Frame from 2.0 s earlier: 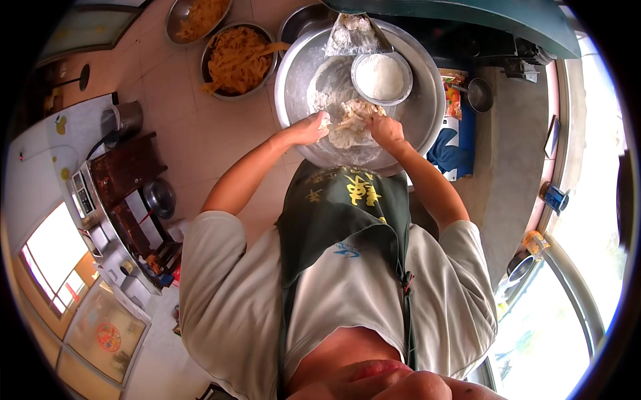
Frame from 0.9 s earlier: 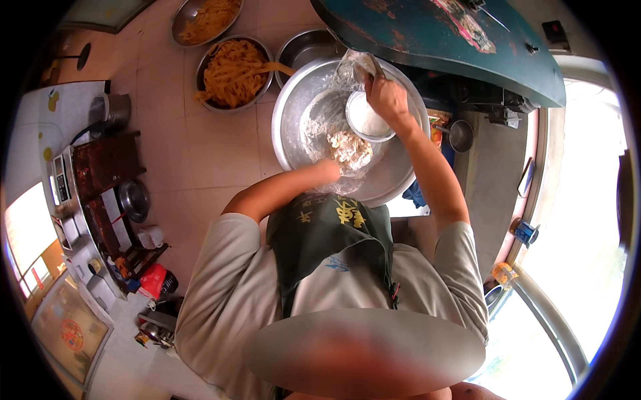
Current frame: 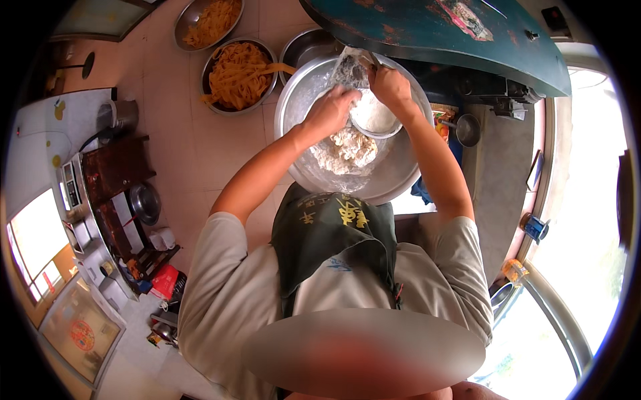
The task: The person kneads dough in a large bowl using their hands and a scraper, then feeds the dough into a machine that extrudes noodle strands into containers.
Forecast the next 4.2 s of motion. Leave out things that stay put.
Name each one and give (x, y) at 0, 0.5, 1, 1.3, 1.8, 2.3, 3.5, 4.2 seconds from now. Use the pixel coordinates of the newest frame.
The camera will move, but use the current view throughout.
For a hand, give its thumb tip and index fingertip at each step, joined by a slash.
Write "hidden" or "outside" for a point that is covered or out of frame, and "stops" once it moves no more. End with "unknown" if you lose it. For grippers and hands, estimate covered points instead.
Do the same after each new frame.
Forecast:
wooden-handled dough scraper: (369, 66) (362, 67) (377, 146) (380, 169) (366, 158) (362, 151) (363, 153) (345, 141)
large floury dough lump: (350, 150) (350, 150) (357, 156) (371, 162) (362, 153) (349, 149) (344, 148) (338, 147)
left hand: (347, 107)/(359, 95) (342, 112)/(347, 103) (347, 152)/(356, 139) (363, 162)/(369, 152) (353, 154)/(349, 145) (321, 149)/(320, 135) (302, 133)/(307, 127) (318, 128)/(315, 119)
right hand: (369, 69)/(380, 81) (364, 71)/(374, 78) (386, 155)/(393, 155) (388, 180)/(395, 182) (370, 164)/(376, 168) (365, 152)/(371, 159) (368, 154)/(372, 160) (350, 152)/(358, 156)

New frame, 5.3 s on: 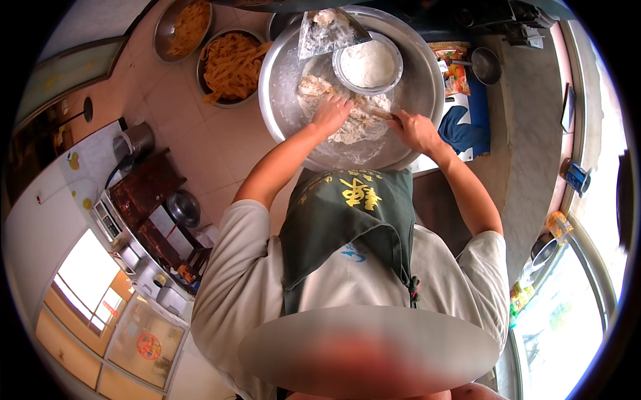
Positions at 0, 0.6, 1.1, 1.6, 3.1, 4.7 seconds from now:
wooden-handled dough scraper: (382, 114) (355, 117) (380, 115) (374, 120) (386, 112) (335, 39)
large floury dough lump: (356, 120) (344, 116) (359, 116) (365, 113) (374, 112) (382, 104)
left hand: (347, 112)/(352, 104) (318, 112)/(316, 105) (351, 115)/(350, 103) (353, 120)/(356, 114) (338, 125)/(342, 117) (337, 122)/(340, 115)
right hand: (391, 122)/(400, 120) (360, 122)/(369, 124) (388, 125)/(398, 125) (378, 123)/(389, 126) (386, 114)/(397, 117) (339, 42)/(359, 47)

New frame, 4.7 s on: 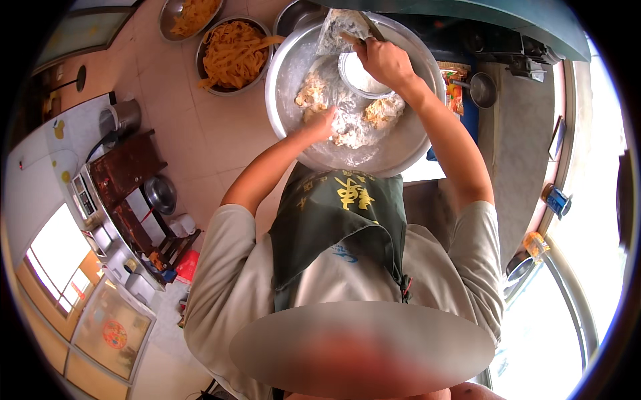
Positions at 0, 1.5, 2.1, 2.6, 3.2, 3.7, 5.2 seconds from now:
wooden-handled dough scraper: (351, 40) (356, 24) (350, 22) (389, 92) (394, 110) (393, 111) (387, 109)
left hand: (333, 121)/(337, 115) (354, 58)/(352, 41) (311, 111)/(314, 104) (326, 132)/(329, 123) (325, 115)/(326, 99) (323, 117)/(324, 115) (334, 114)/(328, 104)
right hand: (354, 44)/(371, 52) (359, 28)/(374, 40) (353, 30)/(366, 34) (401, 107)/(406, 106) (399, 125)/(405, 117) stops

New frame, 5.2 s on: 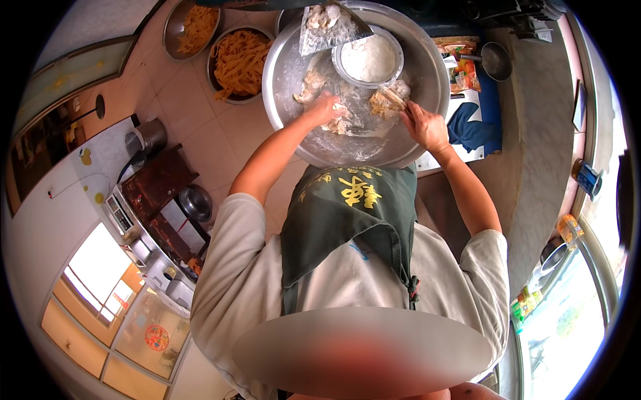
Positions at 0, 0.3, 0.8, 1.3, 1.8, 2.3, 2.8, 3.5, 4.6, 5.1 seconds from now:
wooden-handled dough scraper: (393, 98) (395, 100) (394, 100) (333, 20) (334, 26) (331, 10) (344, 8) (346, 13) (419, 71) (416, 77)
large floury dough lump: (386, 102) (386, 102) (386, 102) (386, 102) (386, 102) (386, 102) (386, 102) (386, 102) (359, 129) (392, 111)
small dough piece: (311, 85) (311, 85) (311, 85) (311, 85) (311, 85) (343, 121) (358, 124) (347, 127) hidden hidden
left hand: (344, 110)/(336, 101) (336, 104)/(335, 97) (318, 97)/(326, 83) (330, 105)/(329, 92) (327, 103)/(330, 91) (338, 116)/(338, 103) (349, 121)/(348, 115) (335, 43)/(339, 31) (362, 115)/(369, 103) (384, 112)/(381, 94)
right hand: (404, 114)/(410, 105) (403, 115)/(409, 106) (404, 117)/(410, 108) (341, 24)/(358, 30) (338, 24)/(355, 31) (337, 19)/(358, 23) (354, 19)/(371, 19) (343, 15)/(363, 20) (423, 91)/(430, 87) (421, 95)/(427, 91)

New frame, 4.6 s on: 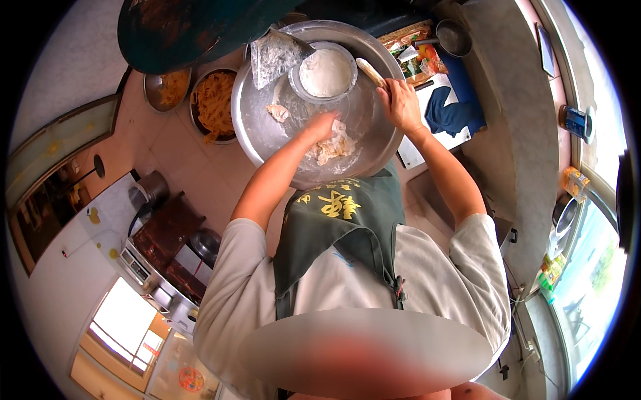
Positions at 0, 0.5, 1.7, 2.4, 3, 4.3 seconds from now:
wooden-handled dough scraper: (372, 73) (370, 80) hidden (324, 73) (292, 51) (304, 51)
large floury dough lump: (335, 145) (360, 119) hidden (346, 124) stops
left hand: (335, 130)/(339, 118) (353, 122)/(346, 106) (305, 129)/(305, 109) (317, 154)/(327, 143) (323, 153)/(322, 141) (283, 65)/(284, 46)
right hand: (380, 91)/(386, 85) (379, 96)/(385, 89) (363, 130)/(373, 127) (343, 86)/(349, 78) (286, 50)/(308, 51) (312, 57)/(328, 55)

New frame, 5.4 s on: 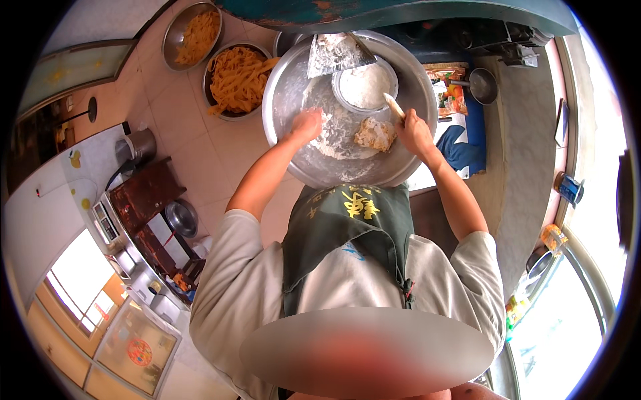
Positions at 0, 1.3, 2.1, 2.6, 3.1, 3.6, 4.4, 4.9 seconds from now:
wooden-handled dough scraper: (395, 106) (435, 150) (463, 145) (420, 95) (400, 84) (368, 61) (342, 44) (368, 49)
small metal bowl of flour: (365, 85) (398, 153) (421, 146) (380, 103) (368, 88) stops
left hand: (321, 119)/(319, 114) (305, 104)/(308, 101) (367, 105)/(378, 103) (321, 117)/(334, 113) (335, 154)/(332, 137) (342, 160)/(342, 157) (345, 154)/(346, 147) (340, 44)/(335, 31)
right hand: (397, 120)/(408, 117) (428, 162)/(433, 149) (449, 154)/(452, 151) (414, 112)/(420, 107) (394, 96)/(400, 96) (375, 74)/(385, 74) (339, 47)/(355, 52) (369, 55)/(382, 57)

